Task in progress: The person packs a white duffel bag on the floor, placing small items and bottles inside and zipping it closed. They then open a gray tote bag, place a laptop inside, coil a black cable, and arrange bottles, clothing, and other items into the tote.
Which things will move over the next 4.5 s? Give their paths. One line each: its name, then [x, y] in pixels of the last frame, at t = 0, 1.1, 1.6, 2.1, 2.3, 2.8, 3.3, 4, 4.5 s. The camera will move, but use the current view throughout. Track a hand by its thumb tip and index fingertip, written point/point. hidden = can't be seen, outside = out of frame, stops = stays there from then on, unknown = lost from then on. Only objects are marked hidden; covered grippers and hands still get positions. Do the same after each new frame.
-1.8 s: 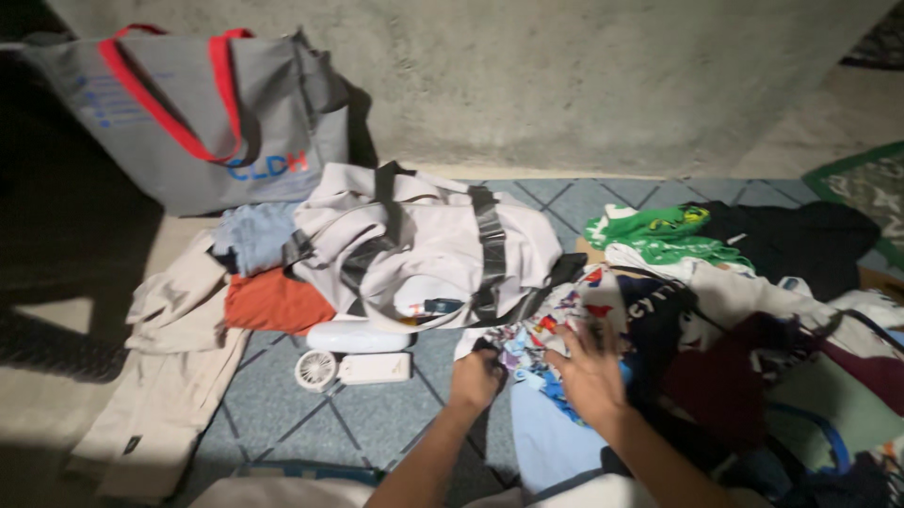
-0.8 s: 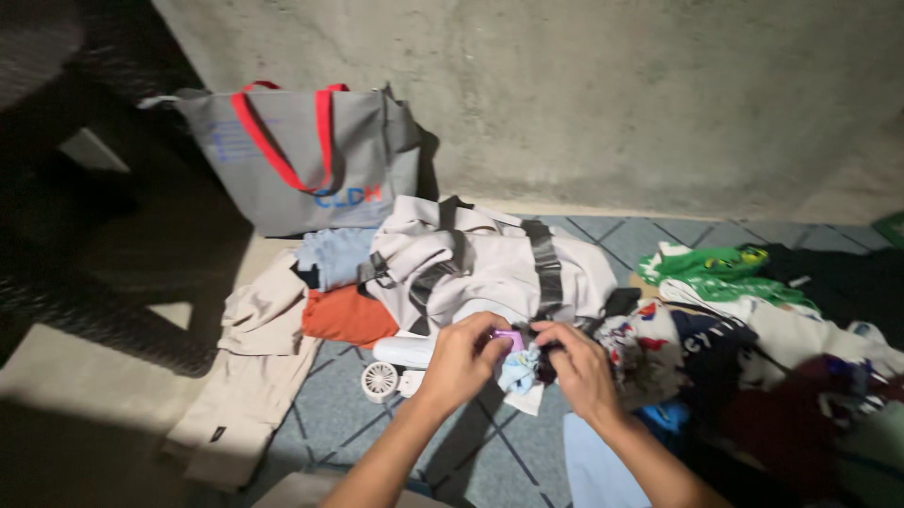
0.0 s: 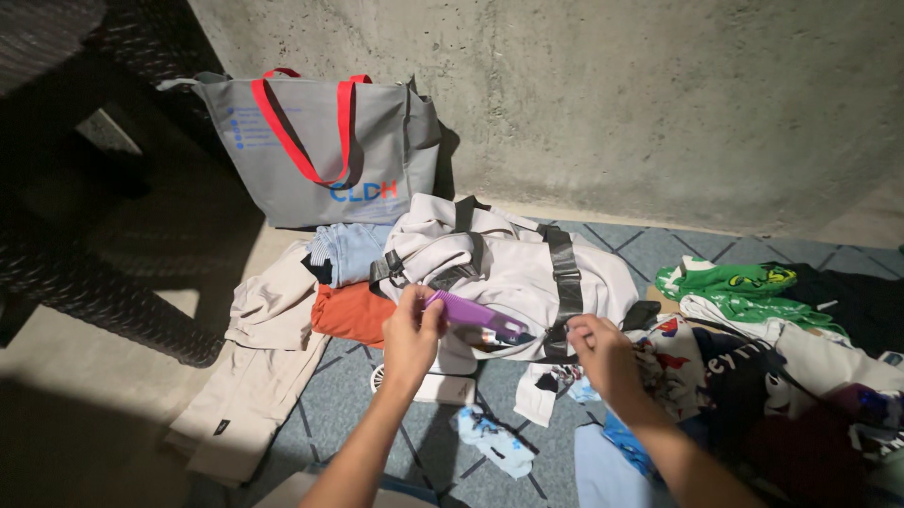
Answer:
flat purple case: [463, 310] [477, 315] [458, 310] [462, 316] [470, 320] [493, 329] [493, 329] [493, 329] hidden
left hand: [437, 302]/[435, 302] [454, 321]/[464, 314] [460, 311]/[446, 326] [450, 312]/[436, 314] [453, 313]/[441, 314] [441, 311]/[420, 309] [518, 357]/[522, 353] [554, 336]/[540, 336] [559, 343]/[540, 336]
right hand: [569, 335]/[570, 326] [499, 331]/[508, 326] [487, 324]/[478, 318] [486, 331]/[475, 331] [485, 337]/[474, 339] [551, 312]/[545, 304] [566, 329]/[557, 308] [562, 332]/[559, 306] [560, 324]/[561, 310]

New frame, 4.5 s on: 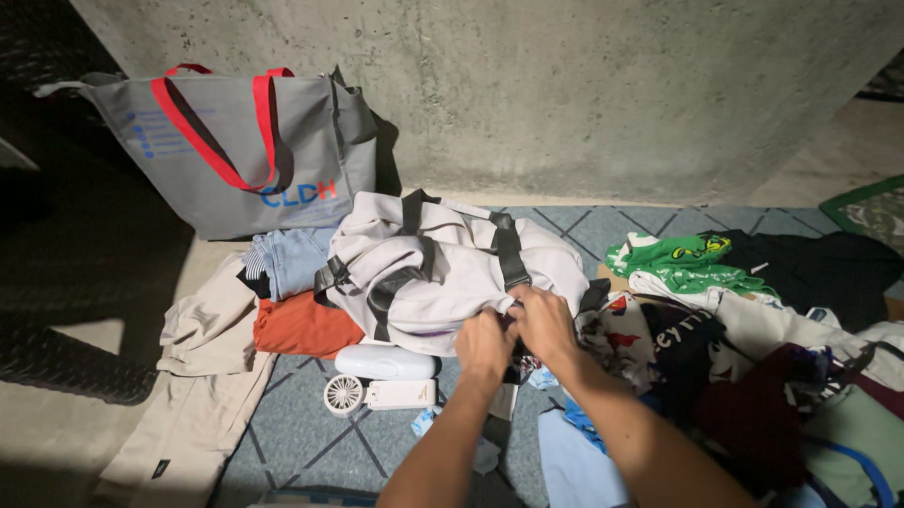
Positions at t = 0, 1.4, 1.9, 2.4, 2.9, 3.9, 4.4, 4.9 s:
white duffel bag with dark straps: [455, 275] [459, 274] [456, 264] [456, 273] [473, 278] stops
gray tote bag with red handles: [243, 158] [243, 158] [243, 158] [243, 158] [243, 158] [252, 160] [240, 163] [214, 137]
left hand: [514, 327]/[495, 323] [371, 367]/[376, 343] [391, 230]/[387, 206] [377, 334]/[397, 318] [276, 223]/[280, 216] [160, 138]/[142, 92] [163, 151]/[165, 139] [76, 76]/[56, 35]
right hand: [513, 308]/[513, 294] [527, 300]/[525, 291] [547, 248]/[563, 217] [568, 337]/[566, 324] [452, 196]/[448, 169] [334, 123]/[331, 115] [326, 126]/[325, 120] [409, 16]/outside

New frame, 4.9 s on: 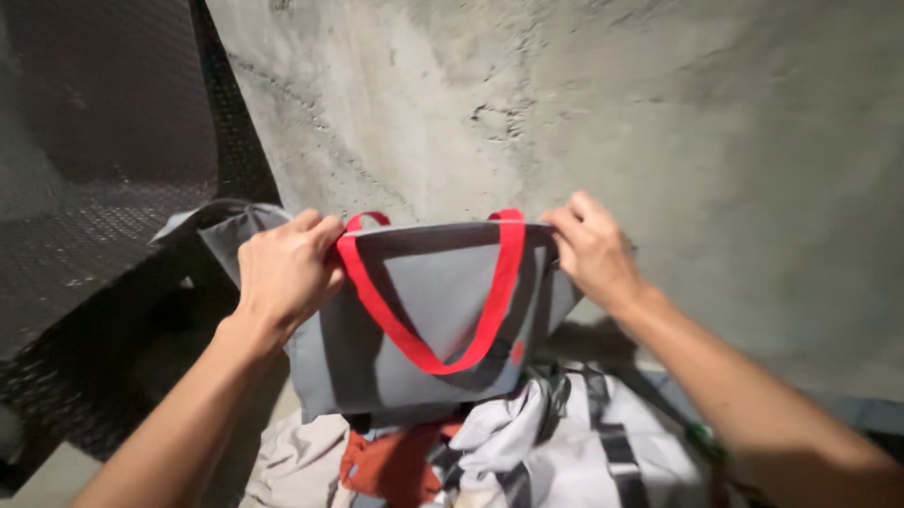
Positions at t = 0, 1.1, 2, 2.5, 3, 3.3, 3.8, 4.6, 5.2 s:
gray tote bag with red handles: [417, 313] outside outside outside outside outside outside outside outside
left hand: [338, 264]/[336, 241] [572, 472]/[564, 459] outside outside outside outside outside outside outside
right hand: [553, 233]/[548, 221] outside/[828, 495] outside outside outside outside outside outside outside

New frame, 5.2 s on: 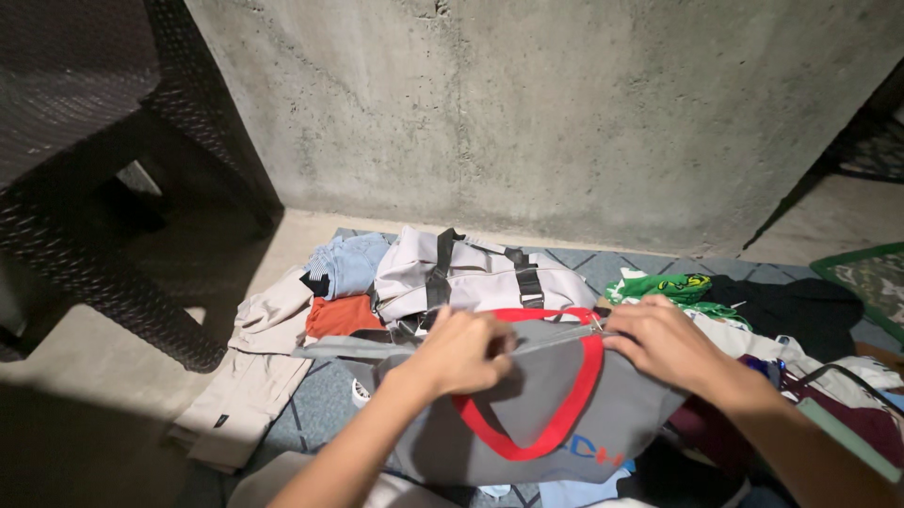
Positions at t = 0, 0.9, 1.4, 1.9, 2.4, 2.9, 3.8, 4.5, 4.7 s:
gray tote bag with red handles: [523, 401] [521, 410] [524, 408] [520, 400] [524, 385] [523, 389] [540, 395] [536, 378] [544, 382]
left hand: [496, 360]/[499, 353] [612, 347]/[597, 336] [608, 345]/[603, 334] [423, 340]/[425, 319] [349, 264]/[349, 255] [458, 315]/[455, 299] [449, 300]/[446, 293] [413, 440]/[423, 423] [361, 362]/[365, 341]
right hand: [604, 346]/[606, 333] [620, 354]/[617, 339] [617, 356]/[619, 343] [618, 346]/[621, 338] [642, 347]/[647, 341] [621, 358]/[632, 353] [543, 304]/[545, 292] [572, 272]/[573, 264] [573, 274]/[576, 270]

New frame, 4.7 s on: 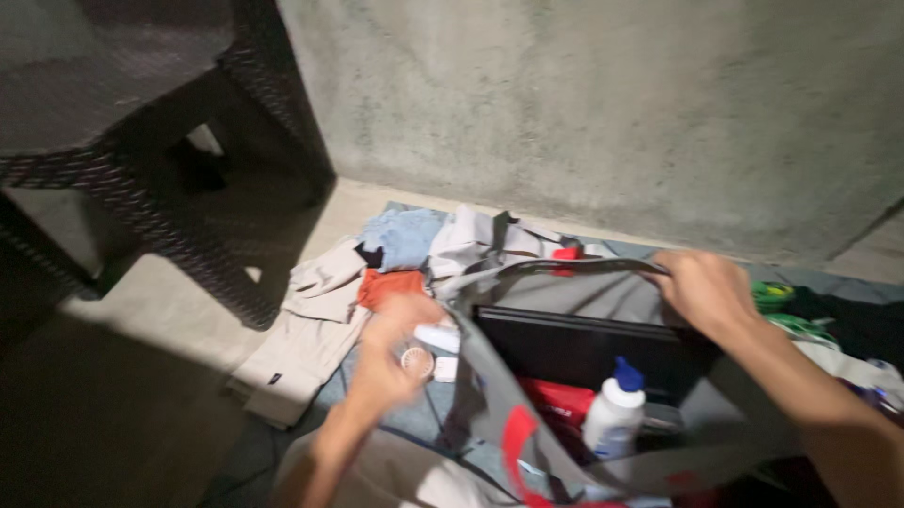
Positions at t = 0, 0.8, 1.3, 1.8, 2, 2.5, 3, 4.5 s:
gray tote bag with red handles: [607, 388] [615, 393] [605, 391] [607, 412] [604, 409] [611, 406] [594, 394] [615, 413]
white handheld fan: [427, 365] [429, 359] [348, 295] [613, 330] [668, 392] [680, 423] [667, 412] [667, 412]
white oblong case: [438, 336] [438, 336] [438, 336] [438, 336] [438, 336] [438, 336] [438, 336] [378, 261]
left hand: [425, 349]/[430, 327] [424, 375]/[416, 343] [346, 300]/[324, 261] [587, 342]/[589, 253] [661, 416]/[678, 337] [659, 437]/[673, 398] [507, 328]/[525, 315] [337, 252]/[315, 224]
right hand: [652, 275]/[654, 270] [665, 294]/[663, 279] [656, 295]/[653, 283] [672, 305]/[664, 288] [672, 307]/[664, 292] [661, 303]/[661, 291] [667, 302]/[664, 289] [670, 311]/[669, 297]

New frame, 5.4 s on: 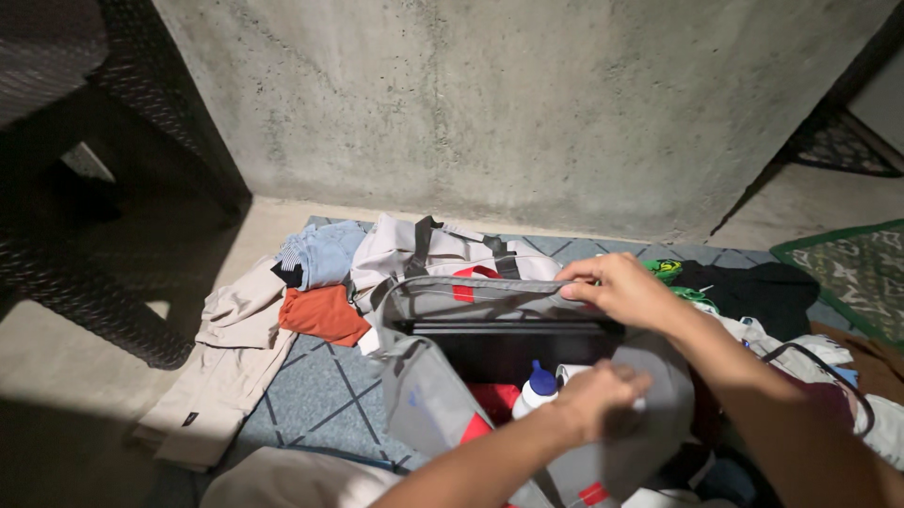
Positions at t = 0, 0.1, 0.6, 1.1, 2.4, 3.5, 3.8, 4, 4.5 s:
gray tote bag with red handles: [530, 392] [529, 389] [516, 390] [524, 396] [502, 338] [504, 328] [505, 338] [509, 341] [518, 370]
white oblong case: [631, 409] [623, 413] [571, 438] [571, 438] hidden hidden hidden hidden hidden
black power adapter with cable: hidden hidden hidden hidden hidden outside [859, 476] outside [663, 192]
left hand: [631, 421]/[637, 391] [623, 420]/[638, 404] [567, 404]/[570, 399] [443, 314]/[439, 304] [657, 280]/[664, 273] [693, 345]/[703, 341] [672, 314]/[683, 308] [655, 289]/[663, 281] [641, 216]/[637, 205]
right hand: [565, 292]/[560, 280] [566, 291]/[560, 278] [564, 302]/[556, 287] [571, 315]/[564, 303] [766, 318]/[765, 304] outside [864, 473]/[859, 467] outside [703, 236]/[695, 164]

